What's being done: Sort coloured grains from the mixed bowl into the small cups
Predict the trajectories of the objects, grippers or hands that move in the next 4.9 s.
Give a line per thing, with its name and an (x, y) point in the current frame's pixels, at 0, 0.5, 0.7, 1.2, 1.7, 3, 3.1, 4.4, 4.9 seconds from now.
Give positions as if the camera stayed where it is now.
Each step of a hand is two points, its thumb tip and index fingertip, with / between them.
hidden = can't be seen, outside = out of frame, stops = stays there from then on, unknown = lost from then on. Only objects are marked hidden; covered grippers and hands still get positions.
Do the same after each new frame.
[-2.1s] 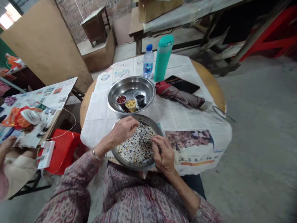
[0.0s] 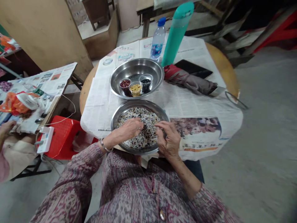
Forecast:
left hand: (138, 129)/(141, 132) (135, 135)/(138, 135) (139, 130)/(142, 120) (136, 139)/(140, 142) (143, 130)/(149, 123) (135, 122)/(138, 117) (138, 123)/(142, 123) (144, 131)/(149, 131) (135, 131)/(140, 132)

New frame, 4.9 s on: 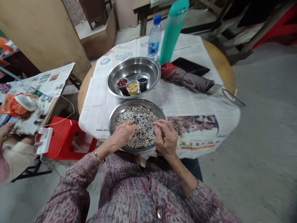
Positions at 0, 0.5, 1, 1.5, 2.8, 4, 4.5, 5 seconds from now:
left hand: (133, 130)/(137, 132) (147, 138)/(151, 134) (140, 119)/(141, 113) (119, 126)/(123, 126) (122, 126)/(123, 129) (123, 126)/(125, 127) (122, 126)/(125, 125) (118, 124)/(121, 120)
right hand: (156, 127)/(151, 124) (157, 128)/(152, 124) (156, 127)/(151, 124) (151, 128)/(150, 126) (141, 80)/(142, 82) (129, 139)/(130, 143) (133, 121)/(133, 118) (131, 123)/(130, 121)

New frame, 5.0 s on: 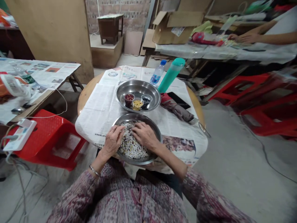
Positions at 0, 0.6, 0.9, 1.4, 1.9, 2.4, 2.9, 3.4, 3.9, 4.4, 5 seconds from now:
left hand: (123, 132)/(126, 128) (124, 132)/(127, 130) (126, 138)/(128, 128) (135, 140)/(136, 138) (130, 150)/(134, 155) (134, 136)/(138, 133) (142, 148)/(143, 149) (126, 138)/(130, 140) (120, 139)/(122, 139) (107, 132)/(109, 130) (109, 132)/(110, 131)
right hand: (132, 133)/(131, 131) (133, 135)/(127, 136) (145, 129)/(142, 125) (140, 138)/(136, 138) (142, 152)/(137, 155) (146, 138)/(142, 139) (152, 141)/(148, 140) (150, 140)/(144, 140) (152, 136)/(146, 134) (162, 63)/(160, 55) (157, 67)/(156, 65)

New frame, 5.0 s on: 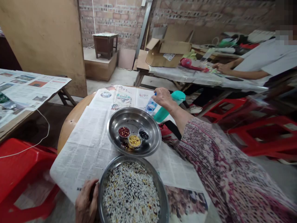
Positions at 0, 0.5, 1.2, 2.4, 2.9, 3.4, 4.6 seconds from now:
clear plastic water bottle with blue label: (152, 104) (160, 87) (160, 213) hidden outside outside outside
blue bottle cap: (156, 93) (184, 70) (212, 204) hidden hidden outside (89, 175)
left hand: (98, 187)/(99, 181) (94, 187)/(98, 181) outside/(142, 218) unknown
right hand: (155, 96)/(153, 93) (173, 70)/(175, 66) unknown

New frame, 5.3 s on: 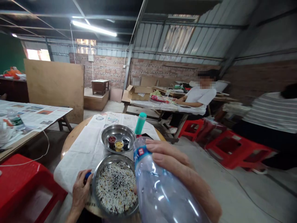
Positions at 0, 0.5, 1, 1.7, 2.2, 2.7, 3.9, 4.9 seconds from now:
clear plastic water bottle with blue label: (155, 183) (157, 189) (167, 198) hidden hidden hidden (151, 185) (156, 212)
right hand: (147, 185)/(154, 158) (149, 186)/(155, 165) unknown

